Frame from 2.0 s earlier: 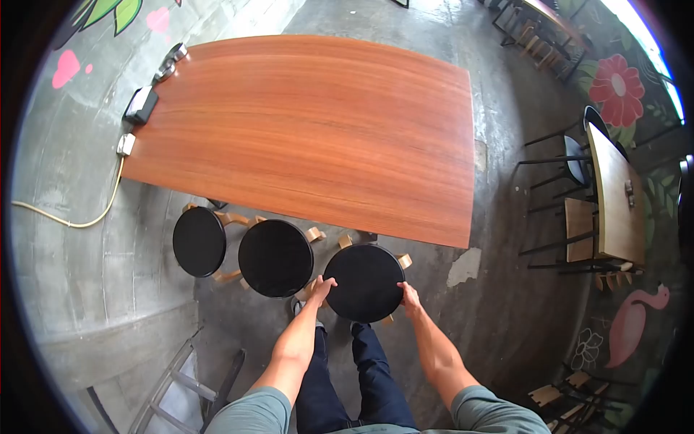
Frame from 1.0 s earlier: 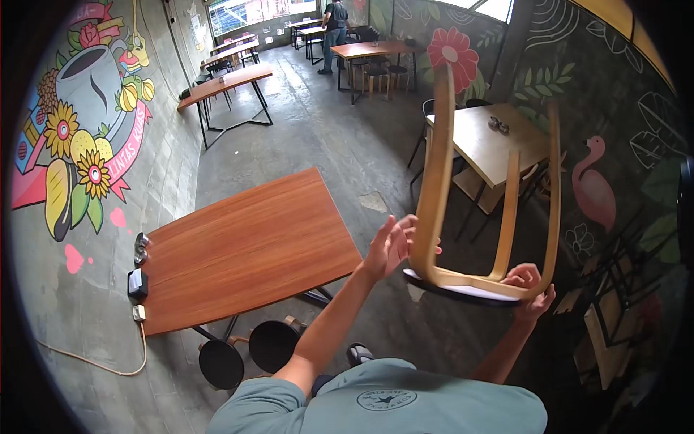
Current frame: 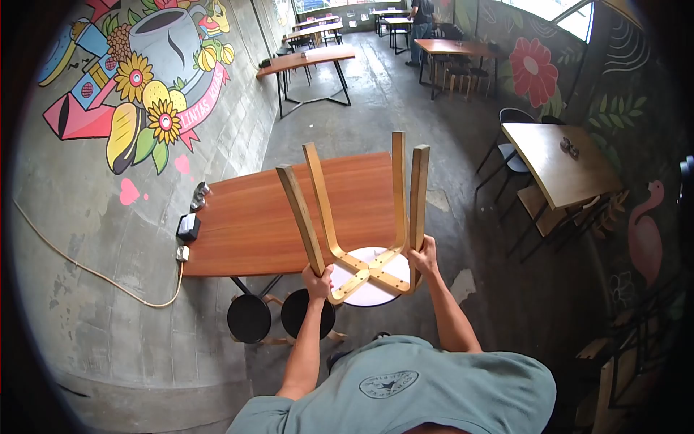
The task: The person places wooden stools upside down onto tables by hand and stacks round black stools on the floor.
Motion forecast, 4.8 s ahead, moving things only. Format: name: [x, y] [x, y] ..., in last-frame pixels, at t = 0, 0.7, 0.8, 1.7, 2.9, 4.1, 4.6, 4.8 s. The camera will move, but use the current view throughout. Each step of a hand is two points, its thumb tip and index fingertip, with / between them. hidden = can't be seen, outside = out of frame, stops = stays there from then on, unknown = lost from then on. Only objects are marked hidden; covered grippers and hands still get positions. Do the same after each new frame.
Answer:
round black stool with wooden legs: [369, 276] [363, 241] [363, 237] [360, 225] stops
round black stool with wooden legs: [304, 315] [304, 315] [304, 315] [304, 315] [331, 331] [381, 418] [303, 392] [270, 372]
left hand: [331, 264]/[326, 271] [339, 262]/[333, 266] [337, 255]/[332, 259] [294, 294]/[297, 299] [302, 319]/[303, 323] [354, 411]/[347, 408] [246, 389]/[240, 393] [214, 369]/[211, 374]
right hand: [409, 249]/[410, 246] [401, 246]/[407, 247] [398, 240]/[405, 240] [396, 281]/[404, 278] [361, 331]/[362, 336] [445, 428]/[450, 428] [318, 383]/[324, 381] [276, 354]/[282, 355]

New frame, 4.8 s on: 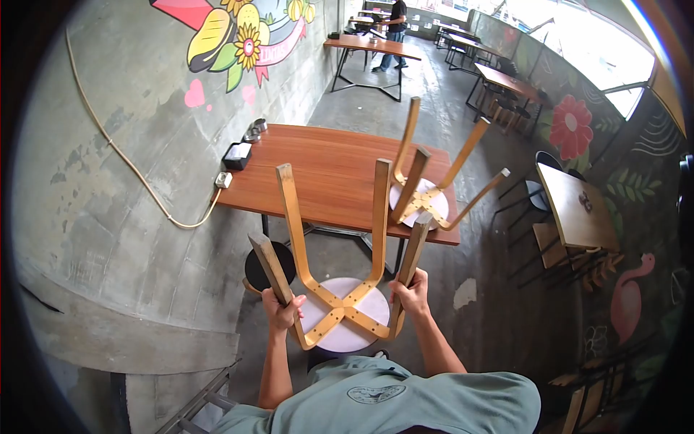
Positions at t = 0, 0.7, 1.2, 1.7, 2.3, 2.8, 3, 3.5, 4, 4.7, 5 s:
round black stool with wooden legs: [344, 312] [317, 230] [330, 202] [338, 191] stops
round black stool with wooden legs: [267, 267] [267, 267] [267, 267] [267, 267] [267, 267] [270, 266] [273, 269] [358, 313] [432, 419] [355, 389] [289, 350]
left hand: [302, 296]/[293, 303] [282, 200]/[275, 207] [301, 187]/[295, 193] [308, 169]/[302, 173] [260, 336]/[261, 341] [245, 268]/[239, 273] [250, 265]/[248, 269] [330, 290]/[330, 294] [423, 335]/[439, 361] [326, 366]/[315, 368] [245, 338]/[238, 342]
right hand: [390, 282]/[398, 283] [354, 209]/[358, 211] [366, 193]/[370, 195] [367, 184]/[376, 181] [376, 320]/[377, 326] [285, 258]/[297, 258] [291, 263]/[295, 266] [398, 324]/[393, 324] outside [392, 407]/[398, 408] [321, 363]/[328, 359]

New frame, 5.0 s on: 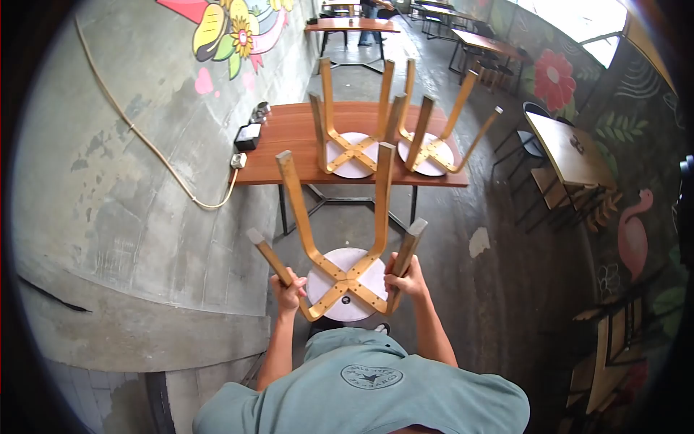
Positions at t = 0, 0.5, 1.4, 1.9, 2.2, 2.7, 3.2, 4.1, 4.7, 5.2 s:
round black stool with wooden legs: [347, 284] [260, 207] [264, 170] [269, 157] [275, 152] [283, 155] stops
left hand: [304, 278]/[296, 284] [221, 212]/[217, 216] [232, 164]/[227, 170] [238, 149]/[236, 157] [243, 137]/[242, 145] [249, 154]/[238, 157] [326, 256]/[322, 259] [473, 221]/[468, 223] [490, 180]/[488, 184] [493, 180]/[492, 187]
right hand: [386, 278]/[391, 274] [280, 192]/[283, 188] [281, 157]/[288, 150] [283, 134]/[294, 124] [287, 130]/[299, 119] [377, 287]/[377, 291] [401, 323]/[397, 325] [485, 305]/[480, 306] [536, 247]/[534, 248] [546, 162]/[545, 163]

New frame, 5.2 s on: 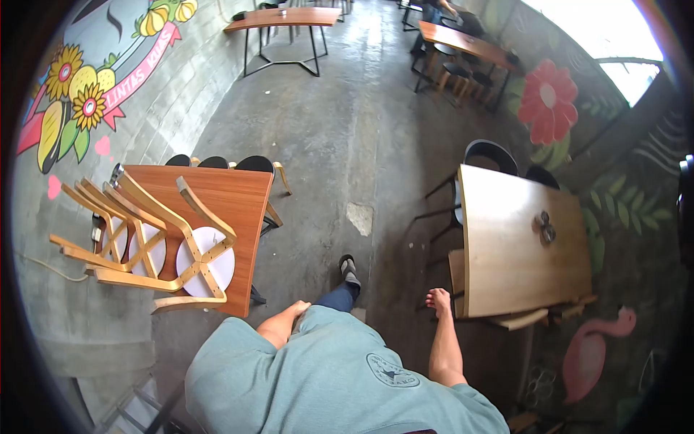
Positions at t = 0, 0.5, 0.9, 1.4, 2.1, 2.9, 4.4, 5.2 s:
round black stool with wooden legs: [179, 162] [179, 162] [179, 162] [179, 162] [179, 162] [179, 162] [175, 129] [275, 45]
left hand: [311, 304]/[309, 310] [349, 195]/[348, 201] [330, 185]/[331, 193] [339, 175]/[339, 183] [286, 103]/[289, 106] [271, 109]/[275, 112] [165, 138]/[167, 144] [262, 43]/[263, 47]
right hand: [433, 291]/[430, 291] [430, 264]/[427, 268] [424, 186]/[422, 190] [383, 103]/[383, 107] [358, 87]/[358, 91] [266, 72]/[269, 74] [183, 117]/[185, 122] [292, 45]/[292, 47]

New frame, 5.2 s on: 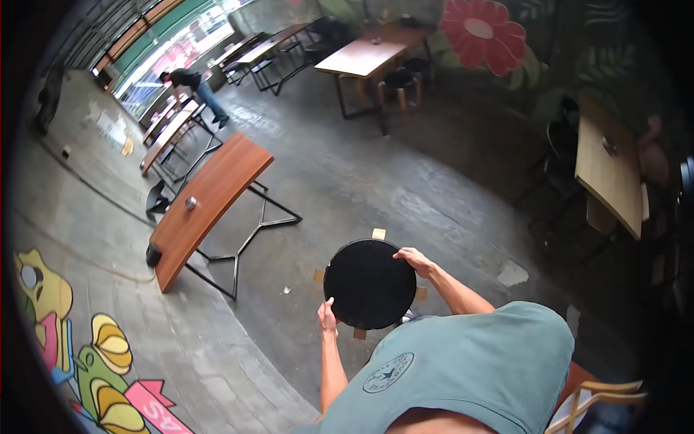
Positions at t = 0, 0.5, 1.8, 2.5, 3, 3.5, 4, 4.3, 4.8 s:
round black stool with wooden legs: [370, 283] [442, 235] [491, 107] [492, 72] [496, 57] [499, 74] [500, 82] stops
left hand: [330, 299]/[336, 301] [394, 217]/[409, 217] [469, 87]/[472, 93] [472, 60]/[475, 64] [481, 47]/[479, 48] [486, 69]/[484, 72] [488, 76]/[487, 79] [487, 74]/[486, 76] [474, 71]/[474, 74]
right hand: [398, 255]/[394, 257] [484, 225]/[479, 217] [518, 110]/[515, 109] [512, 72]/[511, 74] [513, 59]/[516, 66] [511, 72]/[513, 77] [512, 83]/[512, 87] [511, 84]/[512, 86] [522, 90]/[521, 92]

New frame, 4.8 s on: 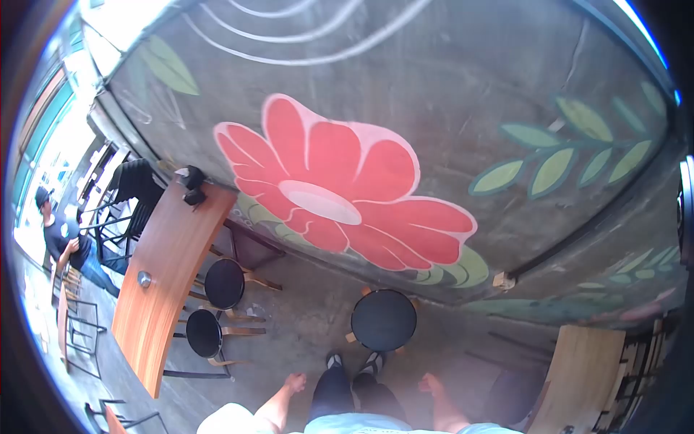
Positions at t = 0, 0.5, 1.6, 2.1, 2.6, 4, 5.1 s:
left hand: [304, 376]/[307, 379] [282, 404]/[288, 404] outside outside outside unknown
right hand: [426, 374]/[422, 378] [387, 377]/[386, 379] outside outside unknown

